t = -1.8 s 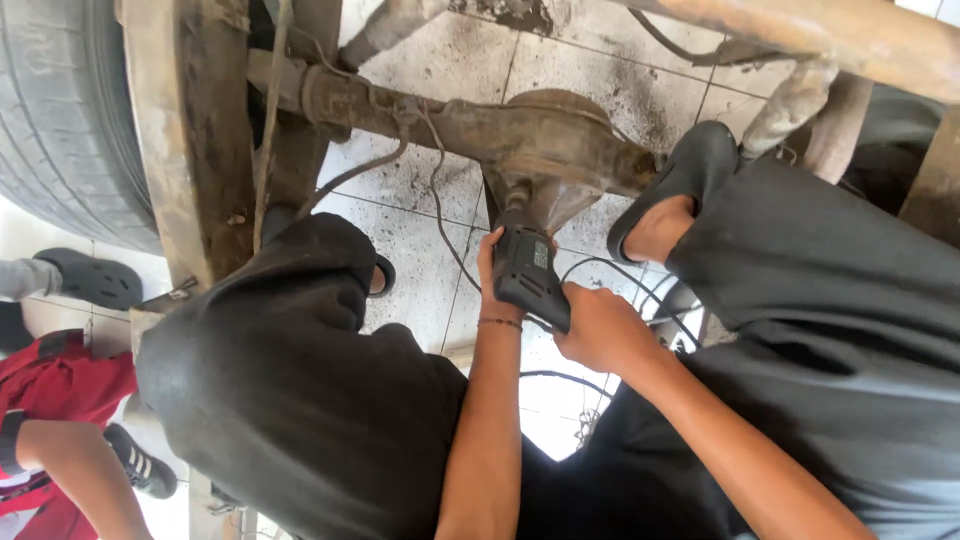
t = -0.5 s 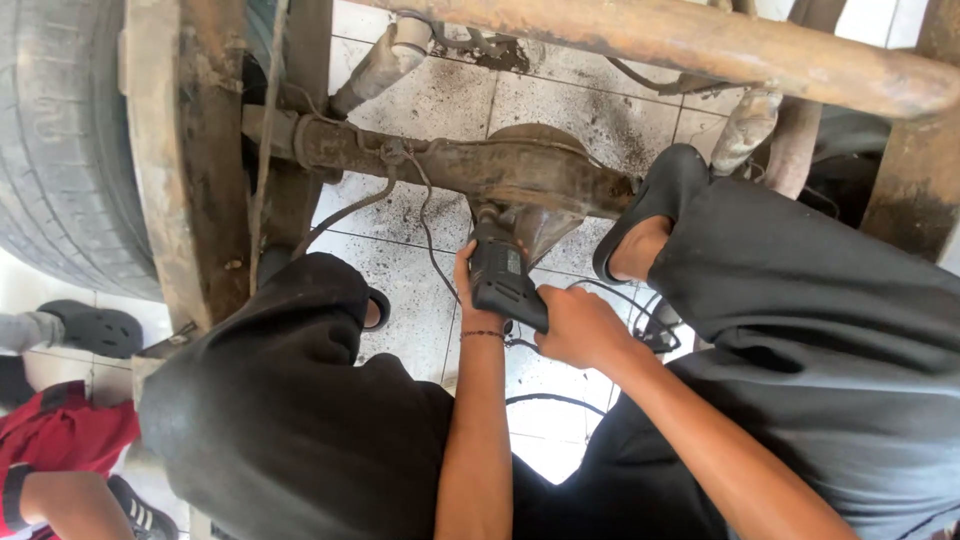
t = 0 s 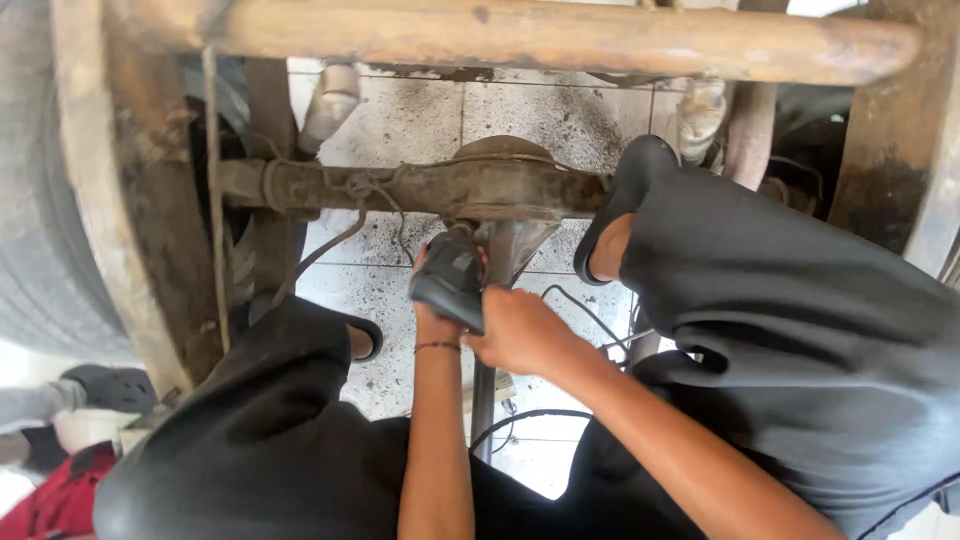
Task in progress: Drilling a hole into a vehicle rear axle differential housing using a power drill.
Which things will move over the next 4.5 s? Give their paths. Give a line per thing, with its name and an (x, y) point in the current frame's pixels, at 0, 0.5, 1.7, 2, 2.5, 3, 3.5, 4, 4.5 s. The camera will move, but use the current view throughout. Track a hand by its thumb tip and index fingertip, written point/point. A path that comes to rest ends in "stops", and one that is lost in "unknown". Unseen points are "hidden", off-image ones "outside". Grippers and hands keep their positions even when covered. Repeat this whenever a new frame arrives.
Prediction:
black corded power drill: (451, 276) (460, 271) (490, 288) (492, 291) (488, 297) (490, 301) (483, 292) stops
left hand: (420, 244)/(460, 235) (431, 246)/(473, 243) (456, 255)/(508, 256) (457, 260)/(511, 260) (454, 272)/(512, 267) (457, 276)/(508, 265) (451, 266)/(493, 259) (452, 262)/(488, 253) (438, 270)/(466, 266)
right hand: (469, 341)/(495, 321) (479, 328)/(509, 315) (519, 354)/(547, 334) (526, 362)/(553, 339) (520, 374)/(543, 347) (506, 372)/(527, 350) (499, 347)/(521, 334) (497, 339)/(520, 333) (509, 345)/(523, 335)

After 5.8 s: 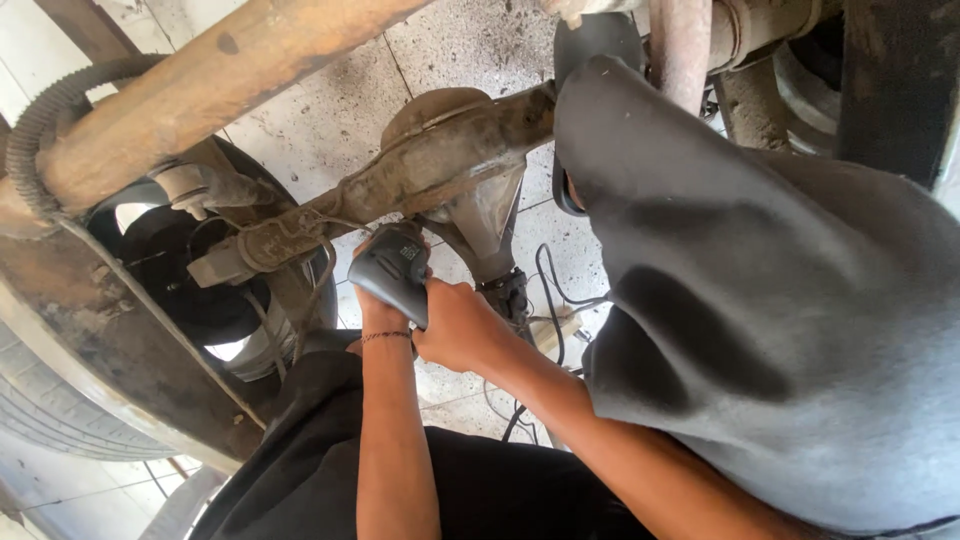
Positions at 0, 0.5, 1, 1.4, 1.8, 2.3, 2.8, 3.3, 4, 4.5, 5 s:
black corded power drill: (393, 267) (410, 278) (417, 269) (429, 273) (440, 276) (447, 280) (439, 259) (449, 266) (460, 250) (461, 248) (474, 230)
left hand: (364, 238)/(402, 228) (382, 243)/(417, 232) (392, 233)/(419, 227) (407, 235)/(437, 229) (417, 236)/(449, 232) (422, 237)/(455, 234) (405, 215)/(440, 211) (415, 222)/(440, 220) (433, 209)/(449, 209) (433, 203)/(440, 195) (449, 183)/(453, 179)
right hand: (422, 332)/(434, 305) (436, 342)/(447, 318) (438, 343)/(447, 317) (446, 351)/(456, 328) (448, 355)/(460, 334) (453, 359)/(466, 337) (451, 343)/(474, 313) (468, 344)/(478, 318) (476, 334)/(489, 307) (472, 328)/(486, 303) (472, 308)/(490, 290)

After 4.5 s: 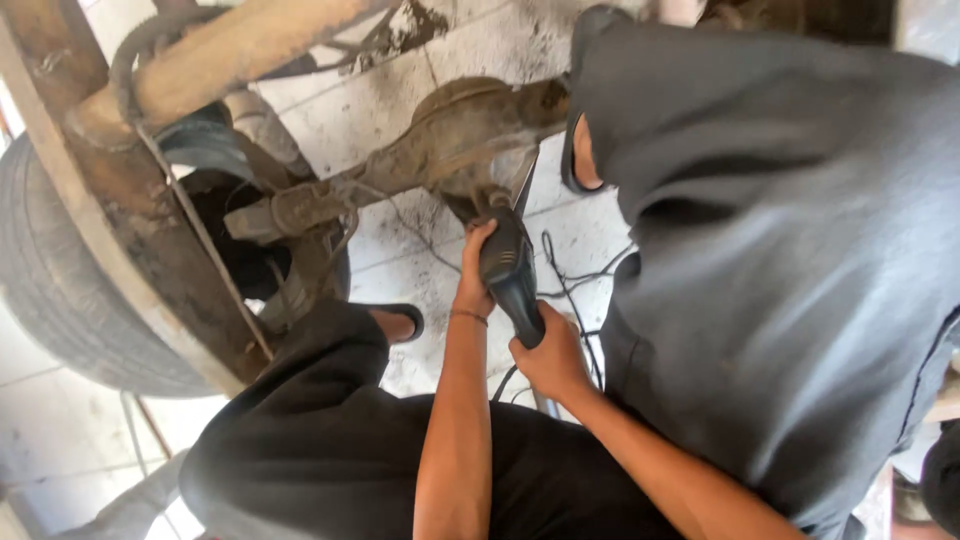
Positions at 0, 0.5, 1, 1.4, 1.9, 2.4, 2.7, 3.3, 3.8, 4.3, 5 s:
black corded power drill: (509, 266) (521, 251) (516, 222) (515, 234) (512, 247) (579, 244) (585, 231) (544, 229) (540, 241) (526, 263) (534, 266)
left hand: (487, 224)/(493, 221) (501, 210)/(504, 209) (488, 192)/(518, 193) (489, 204)/(523, 202) (483, 223)/(516, 214) (550, 205)/(543, 206) (549, 201)/(545, 204) (513, 190)/(511, 192) (505, 211)/(507, 210) (491, 257)/(493, 257) (498, 250)/(517, 244)
right hand: (513, 337)/(528, 316) (515, 317)/(532, 303) (523, 286)/(536, 278) (531, 299)/(538, 288) (534, 311)/(541, 301) (570, 312)/(581, 307) (581, 310)/(589, 302) (533, 297)/(543, 292) (535, 314)/(546, 311) (543, 319)/(561, 306) (558, 311)/(574, 309)

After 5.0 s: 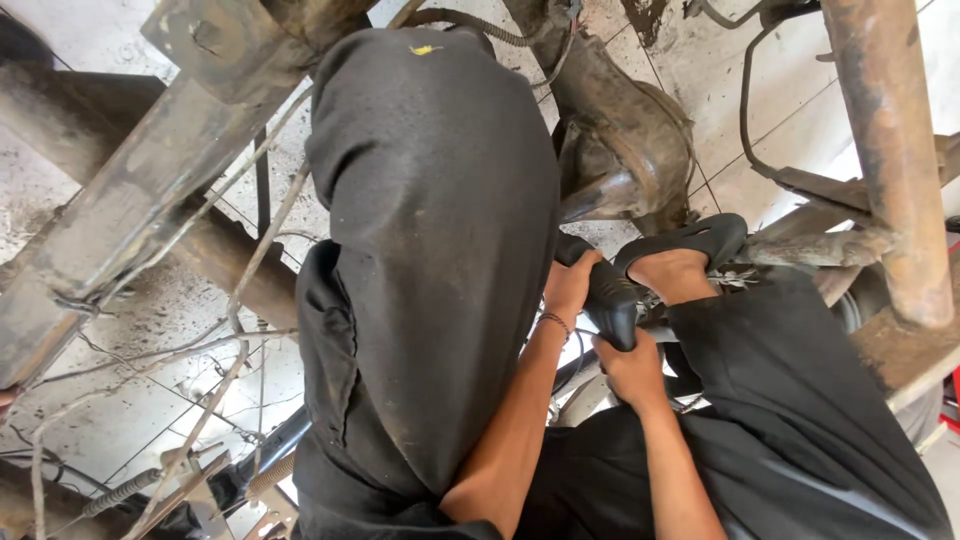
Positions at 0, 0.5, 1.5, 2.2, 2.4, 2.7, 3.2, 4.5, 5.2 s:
black corded power drill: (607, 293) (620, 282) (613, 290) (614, 278) (616, 248) (603, 254) (611, 242) (622, 236) (626, 213)
left hand: (600, 251)/(583, 252) (610, 245)/(565, 233) (603, 242)/(584, 244) (603, 234)/(586, 239) (598, 207)/(601, 215) (577, 201)/(576, 204) (564, 198)/(565, 199) (593, 192)/(599, 205) (571, 187)/(565, 190)
right hand: (596, 339)/(604, 349) (605, 338)/(609, 349) (605, 340)/(608, 348) (607, 329)/(613, 337) (610, 300)/(619, 305) (606, 297)/(617, 297) (613, 285)/(618, 281) (614, 282)/(628, 256) (618, 258)/(632, 263)

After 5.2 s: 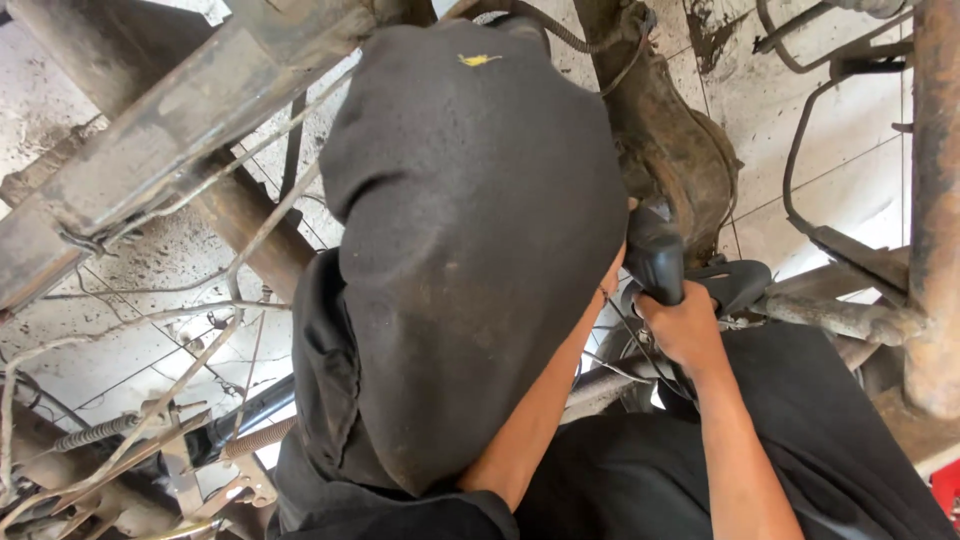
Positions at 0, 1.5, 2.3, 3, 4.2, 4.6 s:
black corded power drill: (654, 251) (703, 321) (663, 298) (676, 256) (644, 277) (634, 256)
left hand: (604, 209)/(594, 208) (521, 284)/(531, 286) (516, 301)/(520, 298) (519, 299)/(519, 292) (603, 233)/(584, 226) (591, 211)/(574, 207)
right hand: (637, 296)/(649, 304) (647, 283)/(654, 247) (607, 255)/(619, 227) (638, 274)/(643, 274) (639, 322)/(641, 311) (623, 305)/(634, 318)

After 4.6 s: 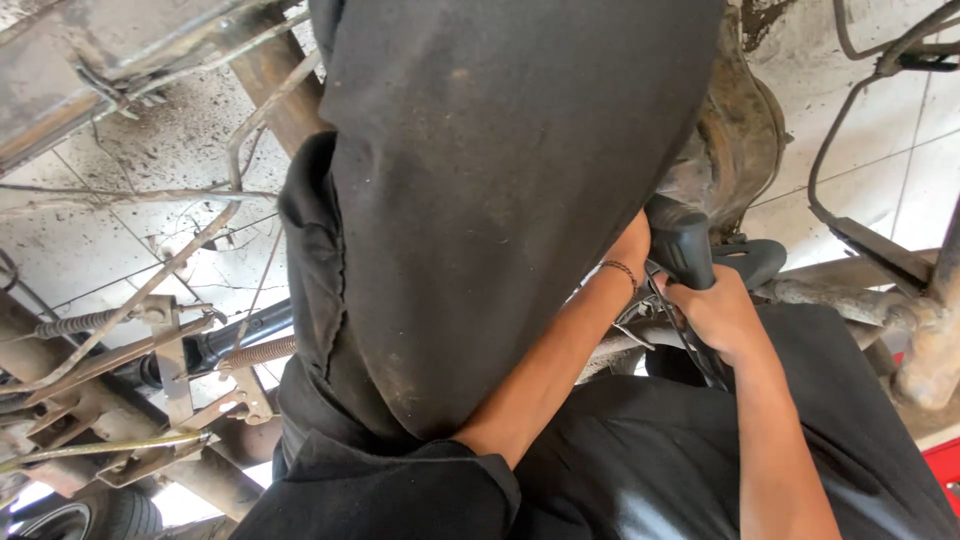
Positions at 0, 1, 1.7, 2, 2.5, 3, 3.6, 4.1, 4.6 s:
black corded power drill: (679, 240) (670, 243) (671, 253) (672, 249) (666, 241) (669, 237) (659, 237) stops
left hand: (639, 189)/(618, 185) (623, 195)/(599, 205) (625, 198)/(617, 207) (627, 188)/(608, 187) (639, 190)/(625, 187) (641, 186)/(626, 183) (616, 189)/(595, 190) (621, 202)/(596, 193) (611, 199)/(581, 201)
right hand: (664, 287)/(673, 302) (669, 294)/(674, 282) (672, 301)/(679, 295) (670, 297)/(671, 276) (662, 297)/(668, 288) (658, 292)/(665, 288) (650, 287)/(658, 281) (642, 273)/(655, 270) (652, 291)/(660, 289)

